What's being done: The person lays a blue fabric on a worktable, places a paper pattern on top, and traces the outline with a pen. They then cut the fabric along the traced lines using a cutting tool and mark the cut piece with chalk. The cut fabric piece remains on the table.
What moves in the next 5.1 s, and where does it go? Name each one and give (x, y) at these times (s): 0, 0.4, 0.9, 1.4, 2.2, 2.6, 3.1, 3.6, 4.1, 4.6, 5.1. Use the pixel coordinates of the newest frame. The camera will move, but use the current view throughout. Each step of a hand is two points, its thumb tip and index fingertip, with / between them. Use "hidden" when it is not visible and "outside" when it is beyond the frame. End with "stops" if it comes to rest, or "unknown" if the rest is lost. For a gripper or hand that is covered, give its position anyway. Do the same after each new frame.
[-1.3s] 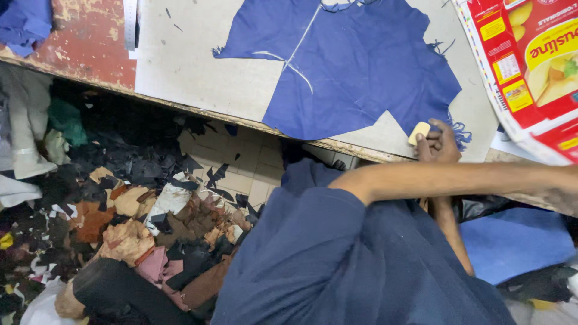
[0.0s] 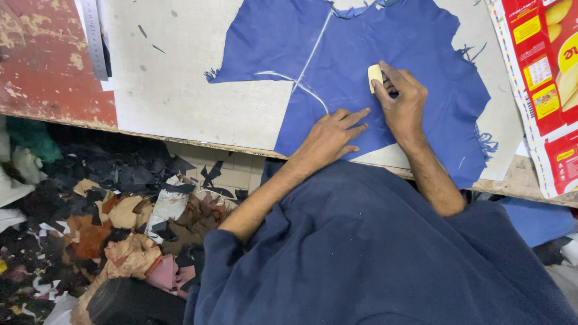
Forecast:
pale yellow tailor's chalk: (375, 78) (369, 61) (359, 41) (340, 21) (374, 75) (369, 95) (370, 95) (371, 96) (371, 96) (436, 99) (510, 139)
red and yellow printed cardboard sheet: (546, 81) (546, 81) (546, 81) (546, 81) (546, 81) (546, 81) (546, 81) (546, 81) (546, 81) (546, 81) (544, 55)
left hand: (355, 154)/(366, 127) (356, 154)/(366, 128) (358, 150)/(367, 127) (359, 148)/(368, 127) (298, 110)/(292, 95) (291, 117)/(285, 101) (297, 119)/(288, 113) (294, 117)/(287, 110) (327, 120)/(312, 83) (324, 113)/(323, 91) (440, 147)/(457, 138)
right hand: (374, 82)/(381, 61) (370, 65)/(374, 44) (362, 48)/(362, 29) (347, 30)/(343, 10) (380, 75)/(377, 61) (390, 96)/(376, 90) (389, 92)/(378, 89) (389, 93)/(379, 90) (391, 95)/(378, 90) (439, 102)/(442, 96) (551, 176)/(555, 172)

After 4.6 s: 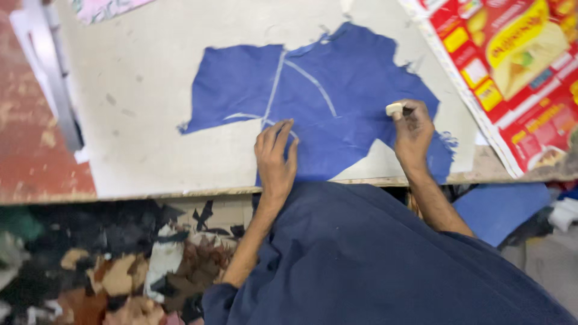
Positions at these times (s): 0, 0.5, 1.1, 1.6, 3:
pale yellow tailor's chalk: (395, 110) (470, 133) (561, 162) (508, 165) (510, 174)
red and yellow printed cardboard sheet: (510, 59) (478, 55) (496, 29) (462, 21) (452, 31)
left hand: (295, 142)/(290, 123) (409, 153)/(422, 142) (487, 127)/(510, 112) (449, 95)/(450, 90) (451, 95)/(449, 91)
right hand: (399, 112)/(400, 107) (517, 158)/(519, 154) (564, 166)/(566, 155) (510, 166)/(509, 163) (511, 175)/(511, 172)

